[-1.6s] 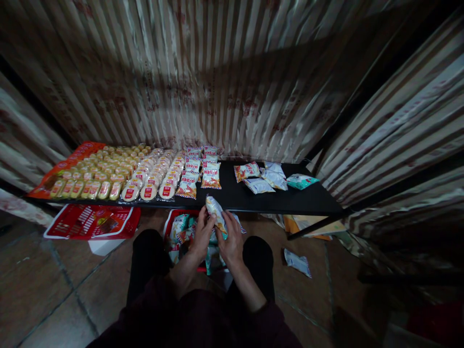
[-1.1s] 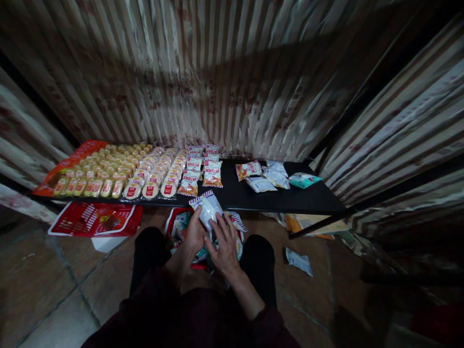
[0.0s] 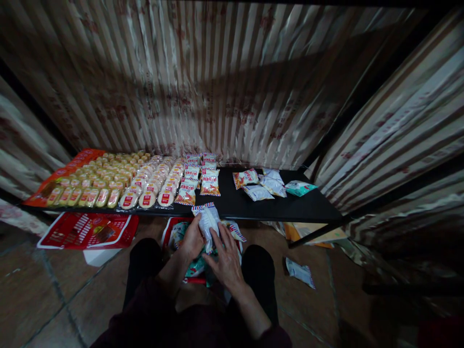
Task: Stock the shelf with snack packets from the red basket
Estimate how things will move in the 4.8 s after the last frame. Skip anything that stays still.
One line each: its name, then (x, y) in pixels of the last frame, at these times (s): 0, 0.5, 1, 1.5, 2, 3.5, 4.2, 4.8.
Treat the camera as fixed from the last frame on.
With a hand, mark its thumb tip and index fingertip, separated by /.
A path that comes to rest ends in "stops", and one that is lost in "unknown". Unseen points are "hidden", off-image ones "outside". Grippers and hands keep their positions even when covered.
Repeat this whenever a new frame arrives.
white and orange snack packet with striped edges: (208, 224) (226, 215) (223, 219) (220, 223) (217, 215) (213, 191) stops
left hand: (202, 212)/(210, 213) (215, 217)/(213, 214) (222, 226)/(216, 218) (216, 231)/(213, 221) (211, 225)/(207, 216) (207, 207)/(206, 195) (211, 210)/(209, 195) (211, 209)/(209, 193)
right hand: (205, 251)/(211, 229) (237, 229)/(234, 221) (235, 229)/(230, 228) (227, 225)/(226, 221) (223, 217)/(222, 215) (218, 194)/(219, 191) (215, 194)/(219, 189) (214, 186)/(221, 182)

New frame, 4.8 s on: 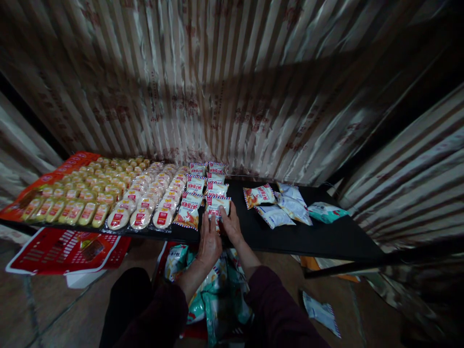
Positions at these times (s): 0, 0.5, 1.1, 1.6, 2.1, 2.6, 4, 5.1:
white and orange snack packet with striped edges: hidden hidden hidden (239, 265) (239, 265) (239, 265) (239, 265) (229, 270)
left hand: (216, 235)/(214, 214) (215, 234)/(212, 214) (213, 236)/(214, 216) (194, 232)/(192, 217) (189, 233)/(187, 217) (191, 250)/(194, 233) (213, 309)/(217, 288) (209, 276)/(205, 258)
right hand: (221, 205)/(228, 199) (220, 205)/(224, 199) (222, 208)/(230, 202) (202, 229)/(202, 214) (184, 226)/(185, 217) (196, 262)/(195, 248) (242, 273)/(237, 269) (246, 281)/(246, 276)

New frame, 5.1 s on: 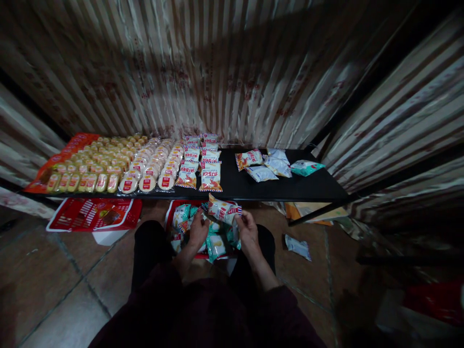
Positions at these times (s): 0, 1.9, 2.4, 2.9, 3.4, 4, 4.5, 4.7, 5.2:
white and orange snack packet with striped edges: (224, 211) (217, 216) (215, 222) (207, 213) (208, 209) (206, 209) (210, 208) (208, 206) (209, 202)
left hand: (209, 220)/(205, 209) (201, 214)/(201, 213) (210, 221)/(209, 217) (201, 214)/(202, 212) (201, 206)/(202, 205) (202, 201)/(203, 201) (205, 198)/(207, 197) (203, 197)/(206, 197) (201, 200)/(203, 199)
right hand: (236, 215)/(237, 214) (232, 206)/(232, 206) (218, 203)/(217, 204) (220, 206)/(222, 200) (214, 214)/(214, 208) (214, 215)/(214, 209) (218, 213)/(219, 204) (216, 212)/(217, 203) (214, 207)/(216, 201)

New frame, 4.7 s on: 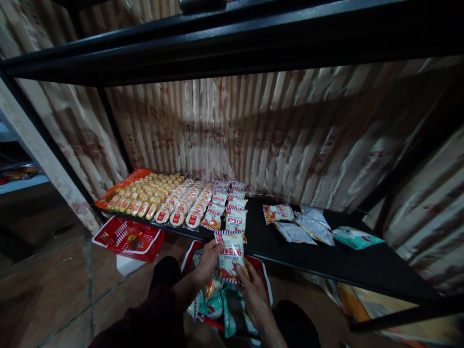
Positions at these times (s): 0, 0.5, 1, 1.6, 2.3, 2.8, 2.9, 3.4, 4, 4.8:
white and orange snack packet with striped edges: (231, 255) (231, 250) (231, 245) (231, 251) (235, 247) (236, 247) (236, 249) (230, 247) (223, 246) (269, 218)
left hand: (227, 243)/(229, 244) (225, 246)/(226, 245) (229, 251)/(230, 250) (231, 253)/(229, 251) (228, 257)/(222, 246) (228, 261)/(228, 250) (228, 262)/(228, 251) (224, 260)/(224, 248) (216, 262)/(216, 248) (264, 237)/(260, 225)
right hand: (239, 265)/(239, 255) (237, 258)/(239, 252) (236, 254)/(237, 247) (238, 259)/(246, 250) (239, 257)/(246, 249) (242, 256)/(246, 250) (242, 257)/(246, 250) (235, 256)/(240, 248) (226, 257)/(230, 250) (271, 228)/(274, 225)

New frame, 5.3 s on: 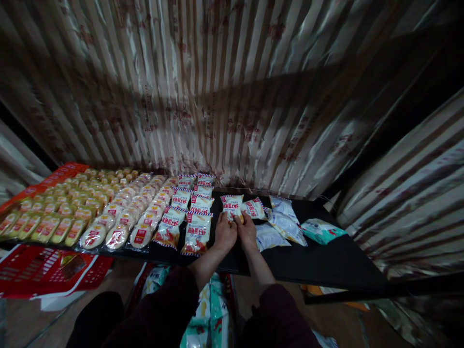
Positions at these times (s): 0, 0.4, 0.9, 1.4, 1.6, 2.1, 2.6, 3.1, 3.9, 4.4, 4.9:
white and orange snack packet with striped edges: (232, 209) (228, 201) (228, 196) (224, 192) (222, 191) (223, 190) (223, 190) (220, 194) stops
white and orange snack packet with striped edges: hidden hidden hidden hidden hidden hidden hidden (177, 298) (177, 298) (177, 298) (187, 302)
left hand: (232, 222)/(225, 212) (229, 214)/(226, 205) (228, 207)/(226, 201) (227, 202)/(225, 197) (227, 203)/(224, 198) (225, 201)/(226, 197) (225, 202)/(224, 197) (225, 249)/(228, 238) (166, 335)/(174, 300) (167, 316)/(174, 287) (184, 340)/(183, 305)
right hand: (237, 215)/(240, 211) (232, 207)/(233, 203) (232, 202)/(232, 200) (230, 195)/(231, 193) (230, 195)/(229, 193) (227, 195)/(228, 190) (228, 198)/(226, 188) (227, 242)/(223, 226) (194, 335)/(195, 309) (185, 324)/(185, 298) (190, 312)/(194, 296)

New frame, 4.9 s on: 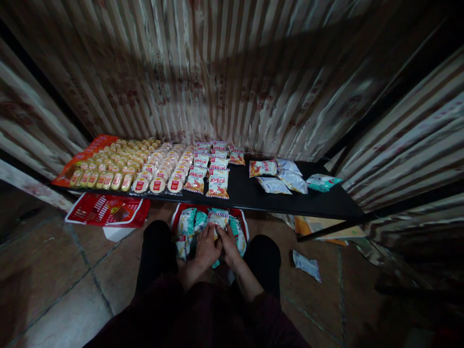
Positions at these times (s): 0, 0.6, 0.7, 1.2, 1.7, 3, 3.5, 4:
white and orange snack packet with striped edges: (218, 222) (224, 221) (225, 220) (228, 219) (224, 215) (225, 211) (217, 213) (218, 212)
left hand: (217, 240)/(214, 225) (219, 228)/(213, 220) (222, 226)/(217, 220) (225, 224)/(218, 220) (219, 216)/(217, 216) (228, 214)/(227, 206) (217, 210)/(220, 207) (218, 210)/(222, 209)
right hand: (220, 226)/(221, 221) (231, 220)/(232, 216) (233, 218)/(234, 214) (233, 219)/(234, 214) (233, 219)/(231, 213) (223, 229)/(228, 212) (222, 234)/(224, 215) (220, 233)/(223, 215)

